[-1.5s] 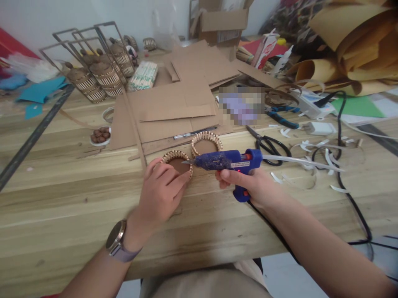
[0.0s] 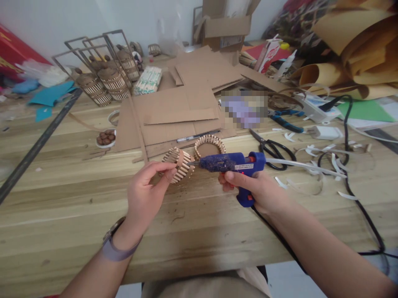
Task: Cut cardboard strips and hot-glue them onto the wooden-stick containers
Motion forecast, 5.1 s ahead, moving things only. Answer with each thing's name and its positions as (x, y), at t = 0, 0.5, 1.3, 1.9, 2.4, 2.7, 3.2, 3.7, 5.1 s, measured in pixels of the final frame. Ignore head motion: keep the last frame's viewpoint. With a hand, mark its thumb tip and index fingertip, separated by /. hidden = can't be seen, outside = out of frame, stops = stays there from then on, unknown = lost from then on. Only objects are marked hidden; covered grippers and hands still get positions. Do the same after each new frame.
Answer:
blue hot glue gun: (238, 166) (238, 165) (236, 166) (239, 166) (238, 167) (241, 162) (243, 154) (235, 168) (233, 167)
round wooden-stick container: (178, 166) (179, 168) (179, 167) (183, 169) (185, 174) (187, 175) (193, 181) (183, 176) (196, 182)
left hand: (173, 169)/(176, 168) (186, 177)/(184, 177) (187, 177)/(192, 177) (183, 177)/(182, 177) (182, 177)/(180, 179) (183, 179)/(181, 180) (185, 181)/(184, 182) (193, 184)/(196, 186) (197, 193)/(202, 181)
right hand: (220, 173)/(222, 180) (219, 172)/(223, 178) (218, 173)/(222, 181) (220, 172)/(222, 178) (220, 173)/(221, 178) (224, 169)/(223, 173) (222, 168)/(225, 163) (206, 180)/(207, 172) (207, 177)/(211, 173)

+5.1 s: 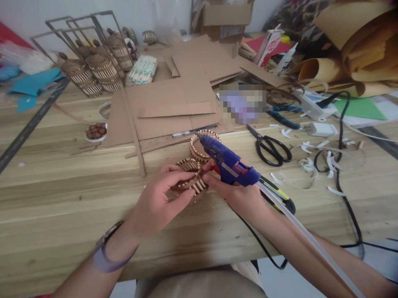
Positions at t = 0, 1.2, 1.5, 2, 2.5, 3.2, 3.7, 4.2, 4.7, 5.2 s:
blue hot glue gun: (229, 163) (229, 168) (222, 171) (211, 180) (202, 182) (200, 183) (203, 178) (223, 163) (221, 164) (218, 166)
round wooden-stick container: (191, 179) (195, 192) (193, 189) (190, 180) (187, 176) (186, 176) (185, 174) (173, 161) (166, 162) (160, 162)
left hand: (191, 189)/(197, 177) (186, 192)/(191, 188) (190, 190)/(199, 185) (190, 191)/(197, 196) (188, 192)/(190, 195) (188, 194)/(189, 201) (183, 191)/(191, 189) (176, 175)/(180, 176) (171, 170)/(174, 164) (167, 171)/(173, 171)
right hand: (203, 174)/(206, 169) (201, 191)/(210, 179) (198, 192)/(206, 179) (199, 191)/(207, 184) (198, 190)/(201, 187) (196, 189)/(198, 185) (197, 185)/(198, 180) (204, 175)/(208, 171) (204, 178)/(210, 173) (203, 181)/(208, 175)

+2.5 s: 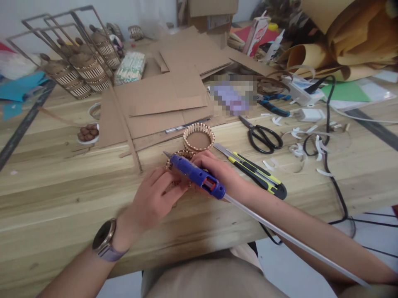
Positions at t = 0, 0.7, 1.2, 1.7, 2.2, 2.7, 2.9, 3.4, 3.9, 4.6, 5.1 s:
blue hot glue gun: (196, 174) (194, 175) (197, 170) (215, 154) (213, 155) (210, 157) (209, 158) (205, 161) (203, 161) stops
round wooden-stick container: (181, 170) (180, 169) (179, 168) (166, 157) (159, 157) (154, 158) (154, 158) stops
left hand: (183, 185)/(185, 187) (183, 187)/(185, 193) (178, 184)/(186, 182) (170, 170)/(175, 170) (165, 165)/(168, 159) (162, 167)/(167, 166) (161, 167)/(166, 165) (160, 165)/(166, 167) (158, 165)/(165, 171) (160, 166)/(163, 171) (164, 165)/(166, 162)
right hand: (192, 182)/(195, 179) (190, 182)/(193, 177) (191, 178)/(192, 172) (197, 167)/(201, 162) (197, 170)/(203, 165) (196, 172)/(202, 167) (196, 173)/(201, 167) (192, 174)/(197, 175) (186, 173)/(196, 178) (185, 178)/(195, 181) (184, 175)/(198, 181)

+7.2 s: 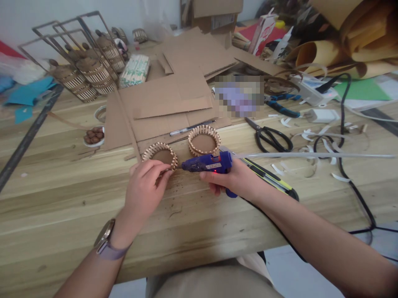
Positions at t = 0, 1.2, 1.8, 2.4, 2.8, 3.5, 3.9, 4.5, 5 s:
blue hot glue gun: (211, 165) (213, 164) (214, 164) (218, 157) (217, 156) (215, 158) (215, 158) (218, 157) (219, 157)
round wooden-stick container: (160, 159) (160, 160) (160, 160) (164, 159) (165, 159) (164, 159) (166, 159) (169, 159) (171, 156)
left hand: (170, 169)/(170, 169) (168, 169)/(168, 171) (168, 169)/(169, 172) (167, 169)/(169, 168) (165, 168)/(168, 171) (166, 169)/(167, 173) (166, 169)/(169, 171) (165, 170)/(172, 168) (147, 160)/(142, 160)
right hand: (196, 177)/(209, 182) (196, 178)/(210, 184) (197, 176)/(210, 184) (202, 165)/(199, 160) (202, 164)/(199, 158) (200, 167)/(196, 159) (200, 166)/(196, 160) (201, 164)/(199, 161) (202, 164)/(200, 163)

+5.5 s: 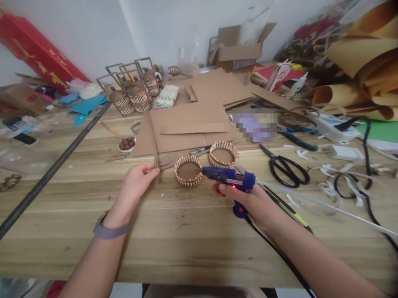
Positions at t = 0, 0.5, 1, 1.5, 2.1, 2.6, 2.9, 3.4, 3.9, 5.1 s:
blue hot glue gun: (232, 179) (235, 177) (234, 177) (226, 187) (223, 195) (222, 193) (220, 193) (219, 194) stops
long narrow cardboard strip: (154, 139) (93, 167) (124, 139) (121, 171) (115, 172) (117, 164) (116, 163) (116, 166) (117, 164) (126, 142)
left hand: (161, 169)/(158, 172) (182, 183)/(181, 183) (187, 183)/(187, 183) (185, 181)/(184, 181) (180, 182)/(180, 183) (180, 183)/(180, 183) (180, 184)/(180, 186) (181, 184)/(181, 186) (181, 183)/(181, 185) (181, 183)/(182, 183)
right hand: (216, 183)/(213, 183) (219, 182)/(218, 182) (220, 183)/(218, 184) (213, 197)/(212, 194) (213, 200)/(220, 202) (214, 199)/(221, 201) (211, 198)/(220, 201) stops

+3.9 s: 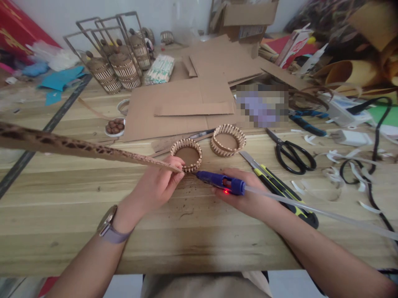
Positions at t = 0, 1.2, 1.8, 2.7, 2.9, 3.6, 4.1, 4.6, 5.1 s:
long narrow cardboard strip: (99, 151) (110, 122) (110, 123) (111, 125) (111, 123) (110, 120) (142, 79) (166, 118) (166, 118)
left hand: (181, 172)/(182, 174) (182, 172)/(183, 171) (182, 171)/(182, 171) (181, 172)/(183, 171) (181, 172)/(182, 171) (181, 171)/(183, 170) (159, 154)/(156, 153) (183, 174)/(191, 158) (187, 172)/(195, 157)

